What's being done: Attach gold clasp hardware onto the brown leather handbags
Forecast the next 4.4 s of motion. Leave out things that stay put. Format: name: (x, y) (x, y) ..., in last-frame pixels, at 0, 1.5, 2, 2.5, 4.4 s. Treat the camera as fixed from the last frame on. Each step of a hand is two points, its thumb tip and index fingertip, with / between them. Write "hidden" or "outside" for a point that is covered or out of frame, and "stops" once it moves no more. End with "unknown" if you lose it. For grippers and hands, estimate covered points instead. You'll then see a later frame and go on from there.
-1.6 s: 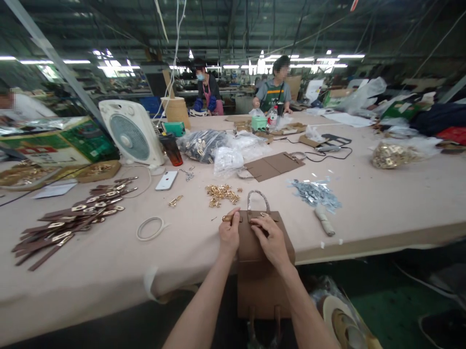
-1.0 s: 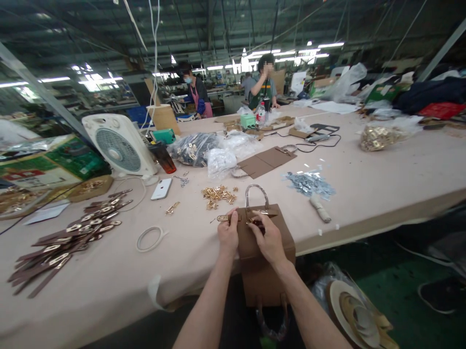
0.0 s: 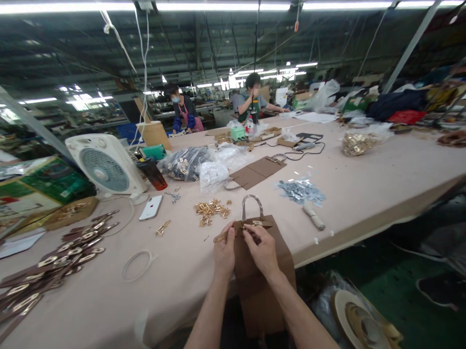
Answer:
left hand: (232, 229)/(234, 223) (236, 231)/(231, 225) (241, 234)/(233, 225) (229, 228)/(230, 227) unknown
right hand: (246, 232)/(243, 226) (264, 230)/(265, 214) (278, 219)/(274, 216) (284, 218)/(279, 217) unknown

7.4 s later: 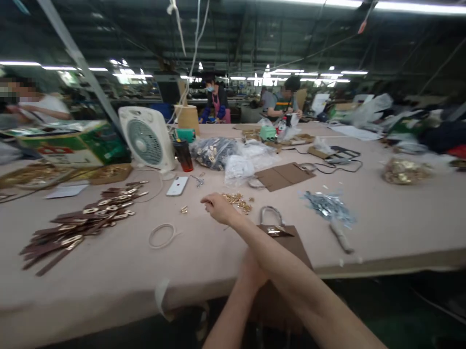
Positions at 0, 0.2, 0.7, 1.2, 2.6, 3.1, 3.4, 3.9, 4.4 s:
brown leather handbag: (282, 269) (282, 276) (282, 277) (287, 278) (289, 275) stops
small gold clasp piece: (203, 201) (257, 196) (293, 240) (282, 233) (289, 235) (298, 230) (301, 229) (298, 230) (295, 228)
left hand: (274, 252)/(279, 240) (273, 253)/(281, 253) (268, 239)/(257, 220) (261, 224)/(262, 219) (273, 231)/(268, 226) (271, 232)/(267, 226) (269, 233)/(267, 227) (273, 233)/(269, 226) (274, 235)/(269, 227)
right hand: (211, 204)/(205, 203) (257, 198)/(254, 192) (296, 243)/(293, 237) (287, 236)/(282, 233) (291, 236)/(289, 231) (299, 227)/(299, 227) (303, 229)/(298, 225) (296, 230)/(294, 228) (298, 231)/(293, 227)

